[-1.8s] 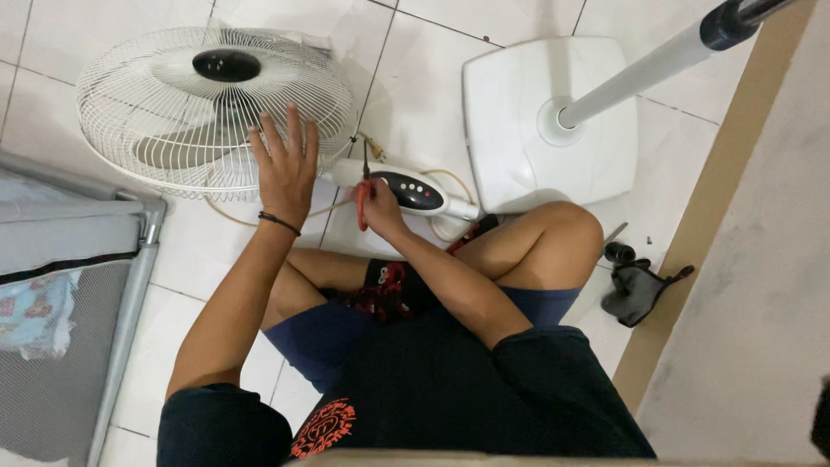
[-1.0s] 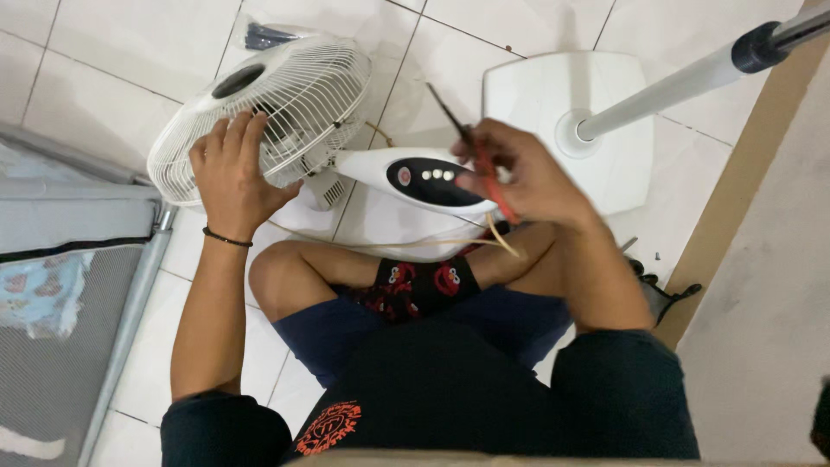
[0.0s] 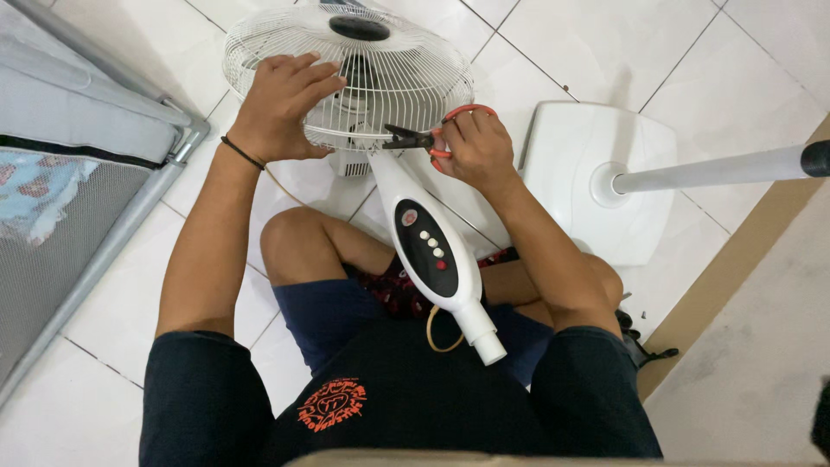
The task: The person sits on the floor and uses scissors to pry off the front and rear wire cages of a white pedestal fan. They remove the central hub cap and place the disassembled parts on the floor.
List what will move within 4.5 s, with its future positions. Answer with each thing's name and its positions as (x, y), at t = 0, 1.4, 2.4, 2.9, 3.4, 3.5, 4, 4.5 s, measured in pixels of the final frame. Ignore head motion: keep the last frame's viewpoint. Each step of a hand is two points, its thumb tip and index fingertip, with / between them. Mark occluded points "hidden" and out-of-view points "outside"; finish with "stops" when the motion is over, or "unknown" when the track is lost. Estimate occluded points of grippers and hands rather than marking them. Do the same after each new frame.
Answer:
red-handled scissors: (433, 139) (406, 148) (415, 136) (417, 131) (426, 136) (427, 137) (505, 155) (479, 174)
front wire cage with black hub cap: (353, 65) (339, 80) (337, 69) (333, 68) (338, 70) (335, 67) (339, 67) (341, 64)
left hand: (325, 149)/(340, 83) (323, 159)/(322, 90) (327, 155)/(322, 84) (329, 155)/(326, 88) (327, 156)/(324, 87) (328, 154)/(323, 86) (323, 156)/(313, 86) (315, 154)/(302, 78)
right hand: (439, 130)/(450, 129) (411, 143)/(422, 130) (423, 126)/(434, 127) (424, 126)/(434, 123) (423, 146)/(436, 145) (420, 148)/(433, 145) (494, 172)/(512, 160) (472, 184)/(487, 174)

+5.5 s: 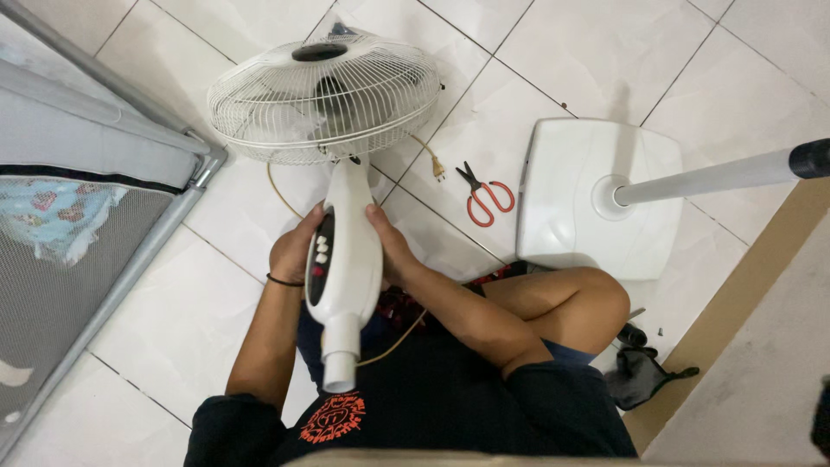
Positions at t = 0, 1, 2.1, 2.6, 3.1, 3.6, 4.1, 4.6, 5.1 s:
red-handled scissors: (482, 195) (482, 195) (482, 195) (474, 190) (478, 192) (481, 196) (489, 200) (442, 169) (418, 159)
white fan head with control column: (345, 169) (316, 170) (332, 142) (326, 147) (333, 161) (333, 160) (326, 165) (348, 160) (357, 156)
front wire cage with black hub cap: (324, 84) (374, 102) (389, 86) (347, 84) (348, 103) (344, 104) (337, 111) (367, 104) (375, 104)
left hand: (315, 208)/(333, 214) (279, 230)/(245, 194) (247, 162)/(242, 127) (243, 208)/(222, 172) (268, 231)/(241, 192) (269, 229)/(242, 190) (319, 202)/(252, 154) (340, 174)/(325, 119) (348, 172)/(335, 115)
right hand: (370, 205)/(348, 212) (339, 164)/(328, 170) (337, 147)/(330, 153) (455, 195)/(461, 188) (482, 212)/(487, 195) (490, 213)/(498, 196) (474, 214)/(486, 194) (443, 171)/(438, 151) (432, 154)/(417, 142)

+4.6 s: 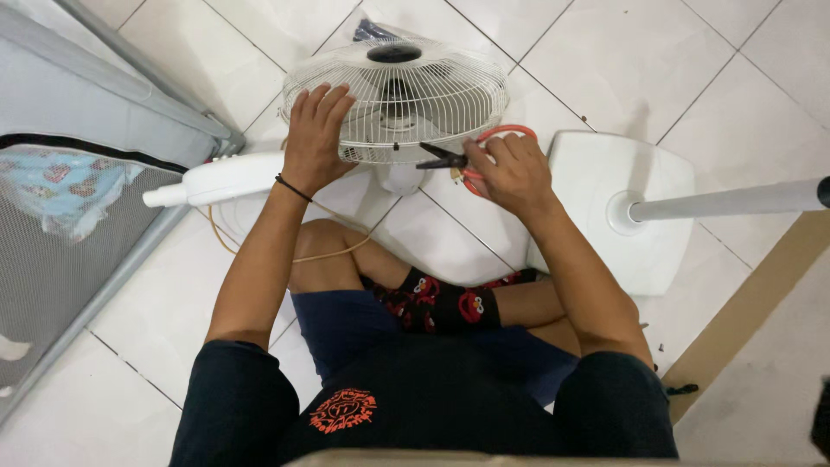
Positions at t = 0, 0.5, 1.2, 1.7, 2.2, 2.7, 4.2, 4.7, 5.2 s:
red-handled scissors: (464, 160) (441, 148) (447, 148) (442, 153) (430, 152) (426, 165) (517, 206) (501, 201) (508, 202)
white fan head with control column: (370, 143) (379, 139) (381, 143) (386, 141) (385, 141) (392, 140) (412, 140) (414, 131) (389, 134)
front wire cage with black hub cap: (394, 88) (403, 88) (406, 90) (410, 88) (413, 90) (426, 98) (445, 96) (442, 90) (421, 95)
left hand: (359, 157)/(352, 99) (368, 156)/(363, 96) (378, 158)/(374, 99) (380, 157)/(368, 100) (379, 162)/(365, 104) (382, 165)/(367, 108) (375, 171)/(364, 111) (417, 181)/(415, 178) (368, 188)/(379, 167)
right hand: (466, 161)/(466, 140) (458, 143)/(444, 129) (462, 137)/(461, 130) (454, 150)/(458, 139) (450, 149)/(449, 139) (441, 176)/(442, 158) (516, 211)/(529, 198) (496, 202)/(505, 197) (499, 200)/(513, 192)

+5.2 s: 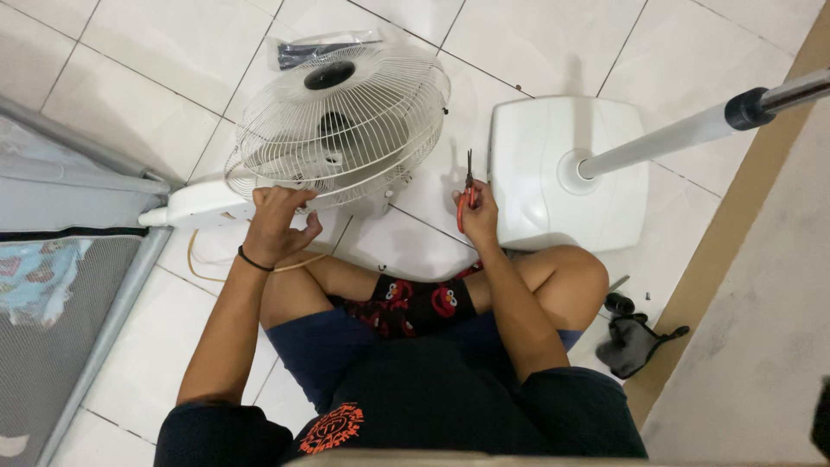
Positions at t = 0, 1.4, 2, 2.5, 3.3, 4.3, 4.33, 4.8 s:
red-handled scissors: (467, 192) (441, 144) (517, 154) (533, 172) (457, 193) (432, 183) (431, 183) (430, 195)
white fan head with control column: (318, 158) (317, 160) (341, 181) (352, 149) (304, 130) stops
front wire cage with black hub cap: (340, 114) (346, 109) (373, 127) (404, 135) (350, 118) (356, 111) (356, 111) (361, 115)
left hand: (312, 215)/(315, 193) (405, 185)/(382, 186) (420, 209)/(391, 220) (424, 207)/(396, 206) (389, 201)/(377, 194) (379, 174)/(354, 169) (378, 174)/(354, 168) (371, 176)/(351, 172)
right hand: (454, 194)/(467, 183) (432, 150)/(447, 135) (501, 150)/(504, 139) (522, 166)/(521, 163) (447, 195)/(463, 179) (442, 183)/(441, 170) (441, 184)/(440, 172) (438, 200)/(441, 191)

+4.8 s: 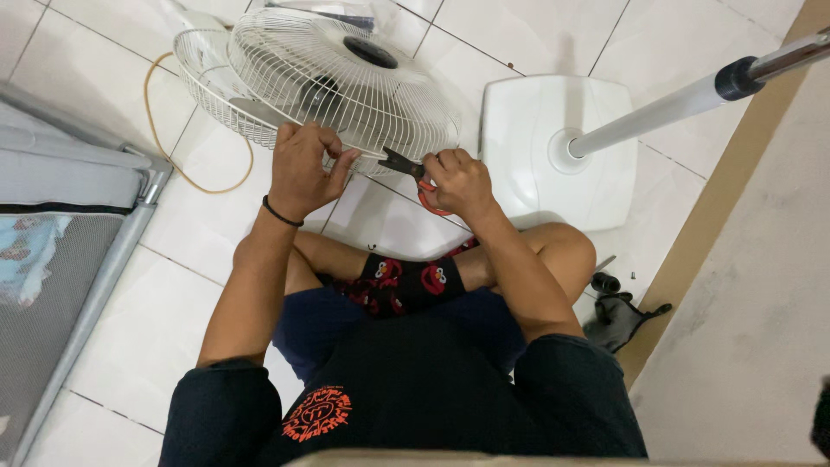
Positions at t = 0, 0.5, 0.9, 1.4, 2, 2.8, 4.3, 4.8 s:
red-handled scissors: (419, 173) (432, 177) (433, 179) (379, 159) (376, 157) (466, 190) (431, 120) (405, 196)
white fan head with control column: (288, 97) (285, 92) (282, 100) (247, 91) (253, 88) (283, 92) (261, 87) (271, 85)
front wire cage with black hub cap: (345, 86) (348, 81) (349, 96) (338, 107) (345, 105) (379, 97) (316, 85) (323, 69)
left hand: (357, 152)/(336, 148) (356, 160)/(341, 157) (340, 148)/(322, 158) (310, 111)/(295, 141) (320, 112)/(309, 143) (317, 137)/(267, 103) (350, 188)/(345, 132) (372, 173)/(356, 112)
right hand: (428, 177)/(431, 168) (420, 188)/(420, 185) (438, 180)/(434, 159) (392, 141)/(382, 148) (382, 136)/(374, 138) (463, 179)/(455, 186) (414, 119)/(429, 94) (397, 201)/(421, 178)

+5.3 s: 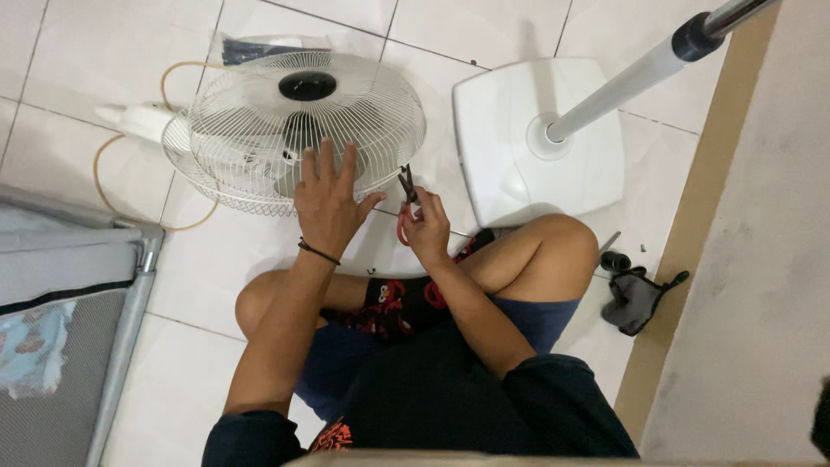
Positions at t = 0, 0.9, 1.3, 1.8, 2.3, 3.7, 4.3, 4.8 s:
red-handled scissors: (410, 201) (418, 204) (424, 203) (426, 177) (456, 185) (439, 181) (433, 175) (423, 148)
white fan head with control column: (266, 149) (243, 154) stops
front wire cage with black hub cap: (306, 119) (298, 118) (296, 120) (302, 116) (309, 90) (322, 82) (320, 79) (297, 71)
left hand: (383, 195)/(349, 143) (382, 196)/(349, 142) (386, 197)/(355, 143) (387, 192)/(357, 191) (387, 198)/(362, 169) (298, 150)/(298, 118) (295, 141)/(294, 138) (299, 134)/(303, 129)
right hand: (401, 207)/(413, 186) (411, 212)/(420, 191) (423, 211)/(431, 193) (445, 189)/(448, 187) (452, 209)/(455, 187) (437, 199)/(427, 163) (418, 192)/(435, 169) (425, 157)/(434, 154)

